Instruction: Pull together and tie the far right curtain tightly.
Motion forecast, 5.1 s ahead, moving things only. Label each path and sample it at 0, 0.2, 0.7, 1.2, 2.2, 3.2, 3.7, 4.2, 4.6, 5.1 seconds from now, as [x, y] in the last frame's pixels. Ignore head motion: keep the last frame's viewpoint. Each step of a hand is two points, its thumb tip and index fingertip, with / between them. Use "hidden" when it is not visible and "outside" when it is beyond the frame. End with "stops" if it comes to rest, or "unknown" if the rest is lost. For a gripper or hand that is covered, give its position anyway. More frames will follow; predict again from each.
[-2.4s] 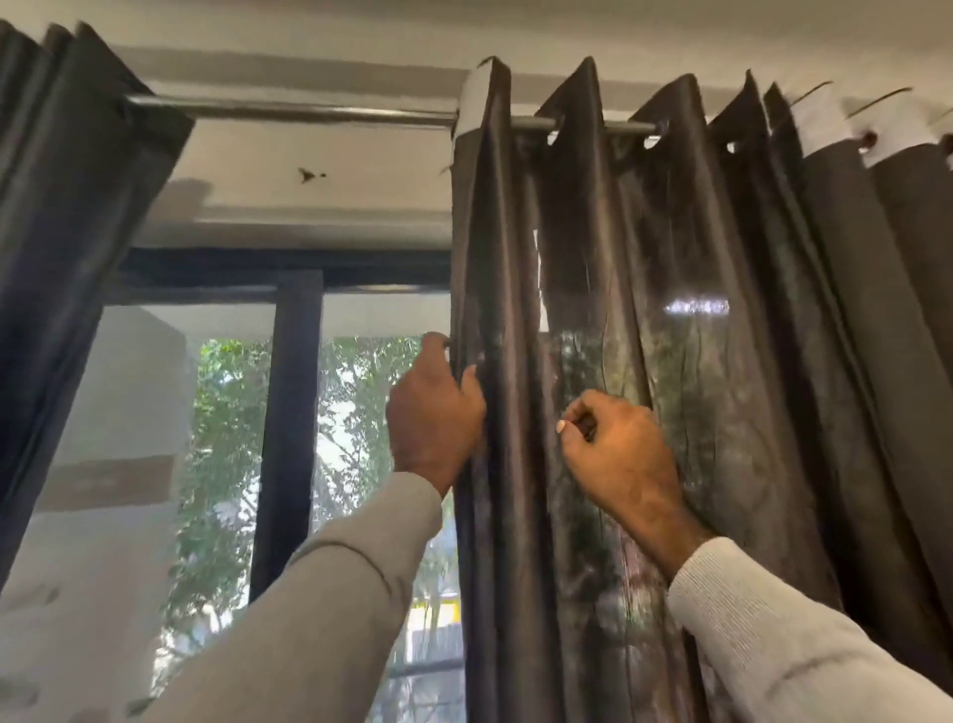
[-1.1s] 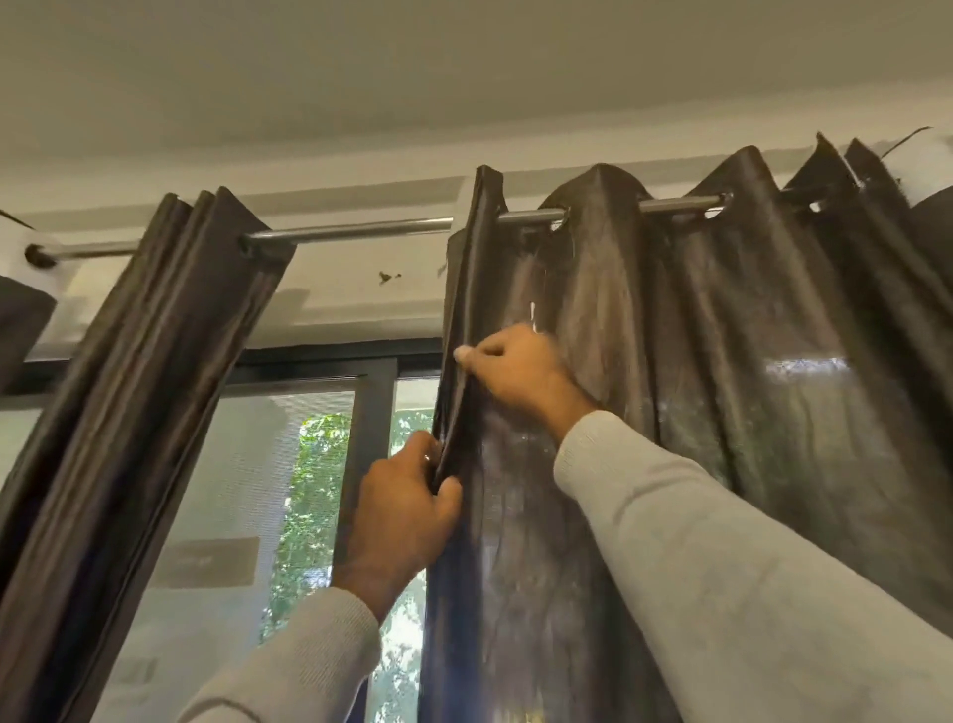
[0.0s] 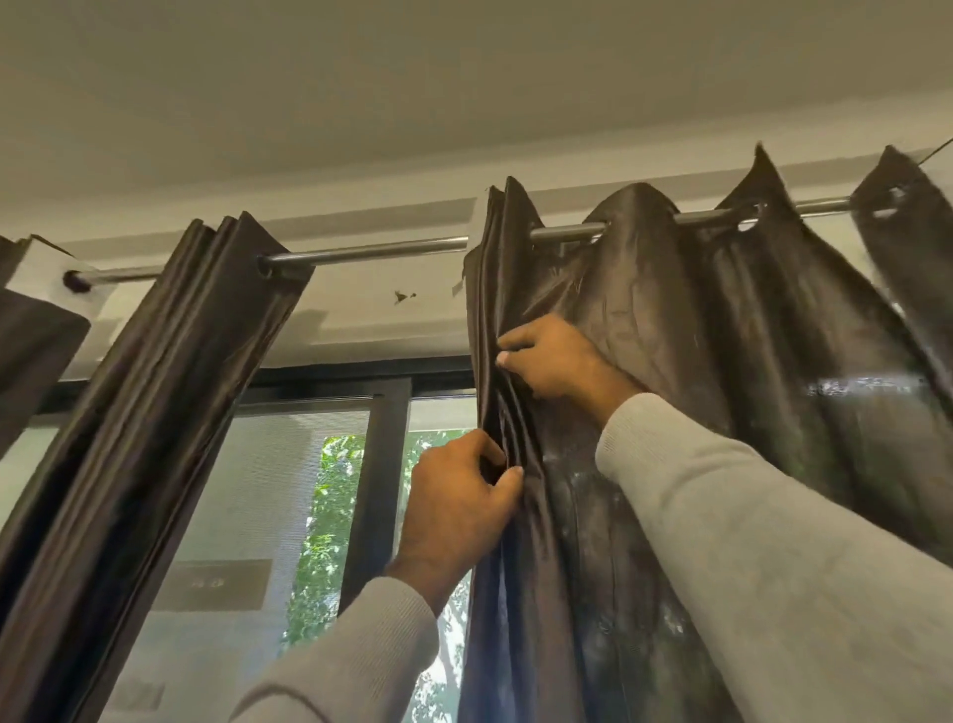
dark brown eyelet curtain: [640, 470] [673, 475] [621, 455] [558, 463] [531, 487] [554, 709] outside outside outside outside
left hand: [522, 464]/[505, 468] [535, 436]/[496, 466] [581, 452]/[527, 456] [493, 465]/[515, 439] [505, 468]/[523, 469] [561, 717]/[545, 687] outside outside outside outside
right hand: [501, 356]/[499, 356] [576, 332]/[578, 342] [587, 366]/[594, 362] [499, 346]/[508, 370] [511, 358]/[518, 370] outside outside outside outside outside

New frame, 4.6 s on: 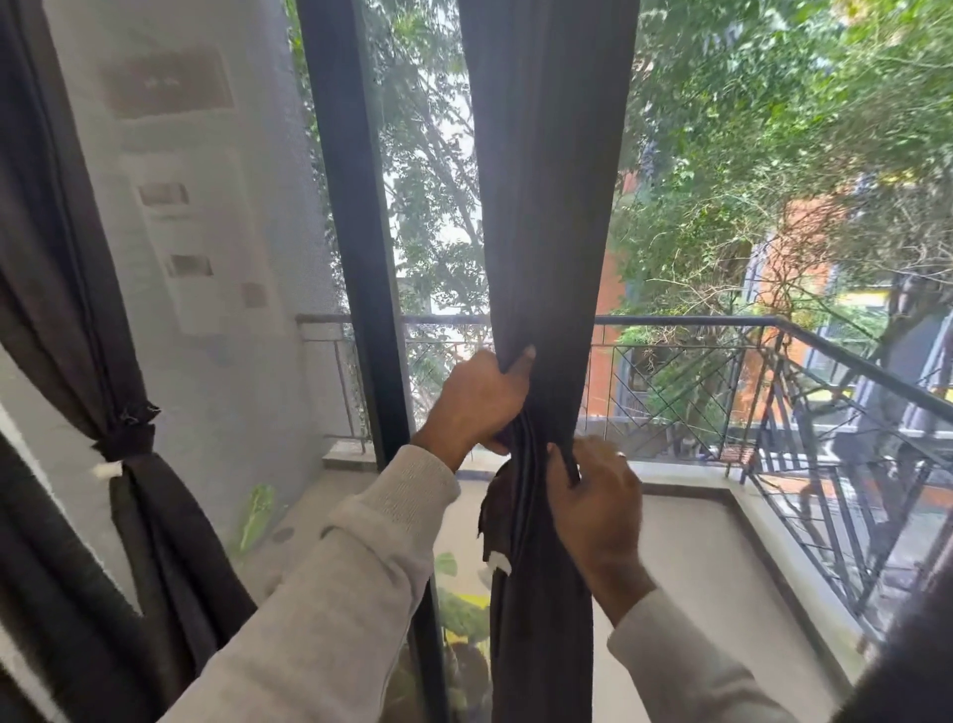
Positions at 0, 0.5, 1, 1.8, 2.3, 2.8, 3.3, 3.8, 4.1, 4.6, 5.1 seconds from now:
dark brown eyelet curtain: [546, 365] [549, 396] [528, 432] [524, 425] [538, 415] [557, 443] [539, 449] [504, 444] [497, 438] [518, 459] [592, 468]
dark fabric tieback strap: [497, 514] [497, 514] [520, 578] [608, 486] [589, 511] [634, 557] [591, 558] [471, 568] [420, 498] [435, 534] [632, 553]
left hand: [531, 346]/[504, 373] [588, 460]/[546, 458] [541, 475]/[522, 453] [527, 479]/[516, 455] [545, 454]/[515, 464] [547, 520]/[568, 490] [549, 526]/[550, 513] [488, 532]/[510, 522] [470, 487]/[473, 474] [509, 500]/[500, 507] [599, 533]/[586, 527]
right hand: [561, 447]/[567, 458] [550, 528]/[549, 487] [554, 523]/[559, 493] [565, 510]/[594, 453] [569, 511]/[564, 493] [612, 528]/[589, 490] [576, 537]/[570, 505] [515, 535]/[509, 524] [518, 552]/[519, 546] [543, 547]/[538, 530] [627, 520]/[667, 514]

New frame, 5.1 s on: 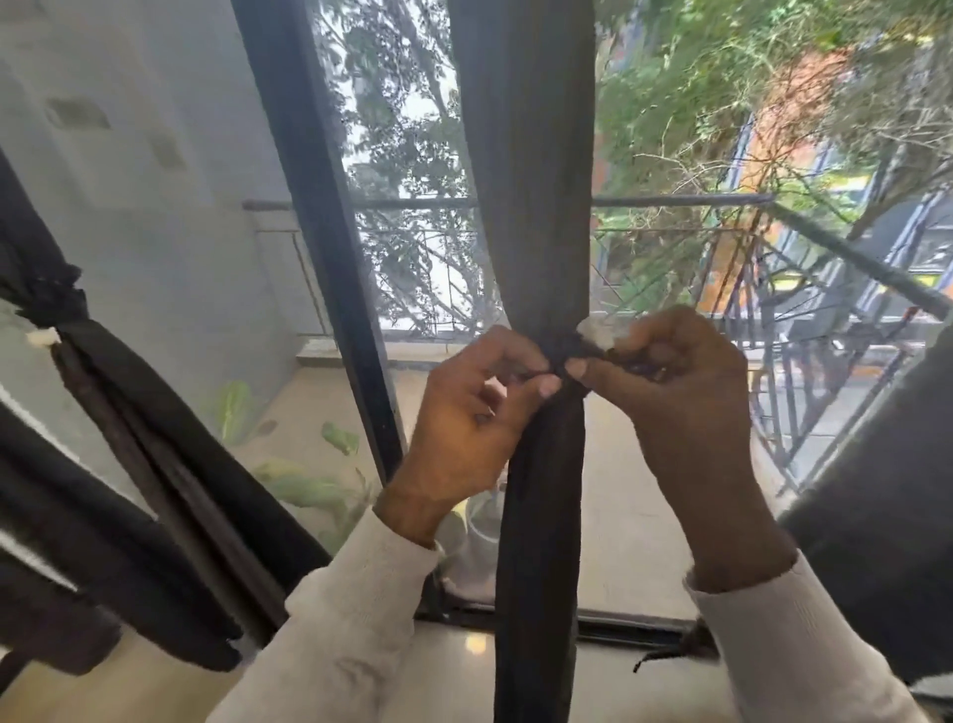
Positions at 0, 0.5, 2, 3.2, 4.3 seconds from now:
dark brown eyelet curtain: [546, 313] [547, 350] [515, 372] [559, 333] [528, 340]
dark fabric tieback strap: [569, 355] [576, 392] [533, 407] [570, 380] [541, 404]
left hand: [552, 378]/[538, 371] [549, 374]/[560, 380] [531, 414]/[519, 400] [569, 397]/[555, 396] [529, 407]/[526, 417]
right hand: [580, 362]/[619, 353] [590, 414]/[603, 397] [551, 419]/[549, 408] [594, 370]/[610, 388] [557, 390]/[556, 396]

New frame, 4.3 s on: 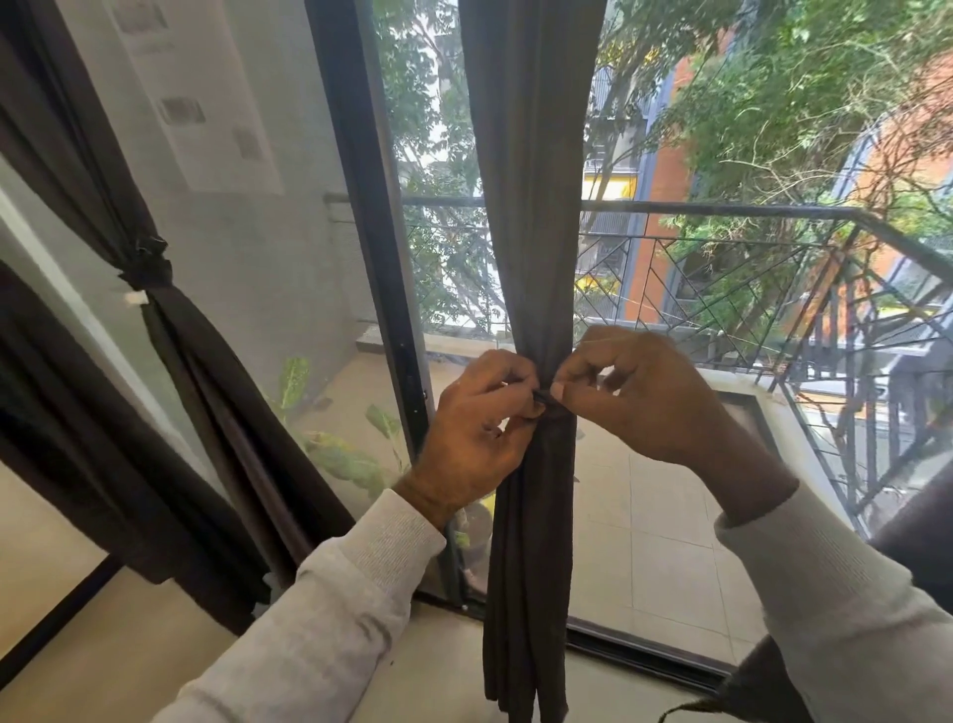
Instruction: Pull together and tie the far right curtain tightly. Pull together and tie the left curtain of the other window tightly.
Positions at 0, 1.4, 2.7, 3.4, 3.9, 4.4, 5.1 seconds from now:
dark brown eyelet curtain: [541, 335] [537, 340] [494, 353] hidden hidden hidden hidden
dark fabric tieback strap: [546, 400] [554, 402] [501, 382] [491, 387] hidden hidden hidden
left hand: [533, 400]/[528, 410] [533, 401]/[525, 420] [474, 433]/[459, 423] [625, 544]/[609, 542] outside unknown
right hand: [560, 386]/[557, 392] [565, 380]/[568, 390] [553, 343]/[565, 339] [743, 550]/[767, 541] outside unknown

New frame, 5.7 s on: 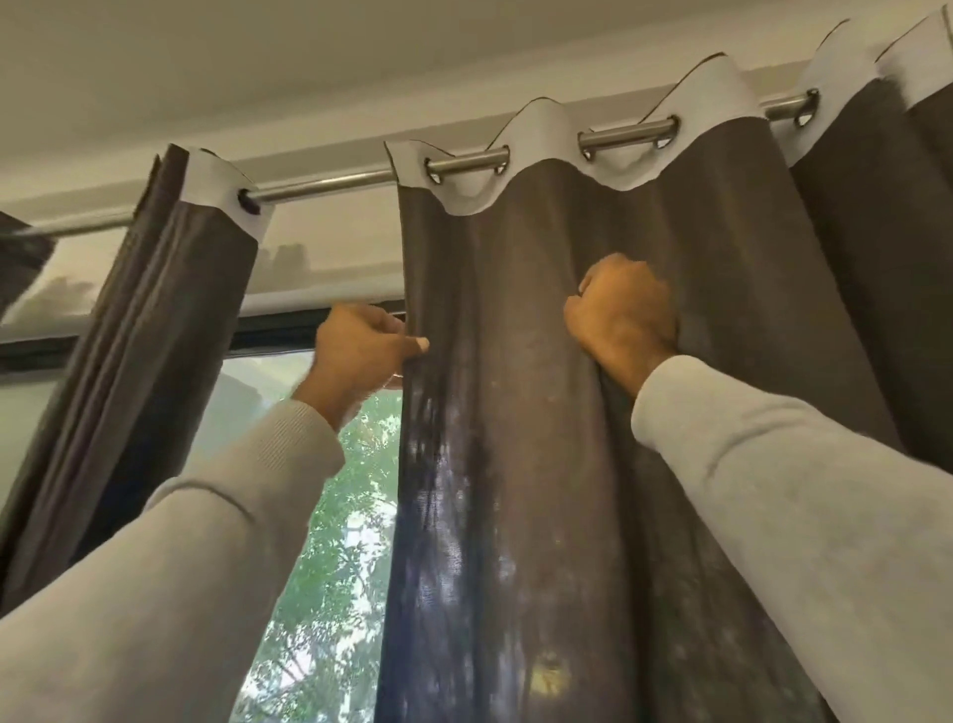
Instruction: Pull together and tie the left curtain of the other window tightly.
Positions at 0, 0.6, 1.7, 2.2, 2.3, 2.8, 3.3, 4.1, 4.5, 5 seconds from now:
brown curtain with white header: [603, 410] [563, 419] [608, 424] [604, 433] [610, 426] [632, 412] [506, 436] [472, 454] [478, 526] [468, 585]
left hand: [427, 348]/[409, 350] [414, 357]/[412, 365] [465, 373]/[452, 386] [470, 369]/[458, 382] [483, 383]/[449, 392] [455, 393]/[464, 355] [439, 369]/[425, 423] [455, 469]/[449, 447] [431, 500]/[419, 510] [495, 585]/[455, 547]
right hand: [575, 297]/[593, 289] [409, 297]/[407, 289] [459, 277]/[465, 273] [459, 298]/[453, 291] [467, 308]/[450, 300] [637, 262]/[687, 239] [420, 279]/[427, 272] [421, 301]/[423, 287] [487, 379]/[487, 378] [448, 441]/[421, 424]

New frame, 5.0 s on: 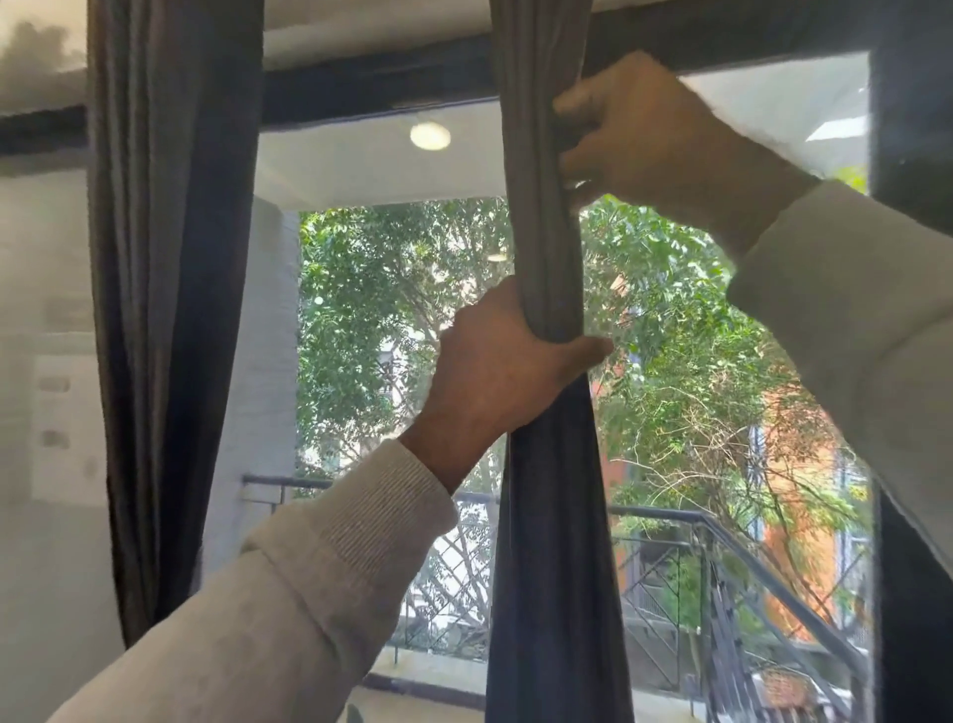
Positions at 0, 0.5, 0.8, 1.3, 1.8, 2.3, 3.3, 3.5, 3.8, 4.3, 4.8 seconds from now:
brown curtain with white header: [551, 358] [559, 420] [560, 495] [553, 571] [567, 637] [563, 685] [574, 710] [579, 711] [576, 707] [570, 709] [584, 715]
left hand: [615, 334]/[562, 305] [539, 432]/[549, 415] [542, 529]/[546, 530] [540, 642]/[522, 623] [559, 722]/outside outside outside outside outside outside outside
right hand: [562, 184]/[529, 162] [592, 464]/[610, 409] [567, 592]/[570, 560] [559, 703]/[555, 682] outside outside outside outside outside outside outside

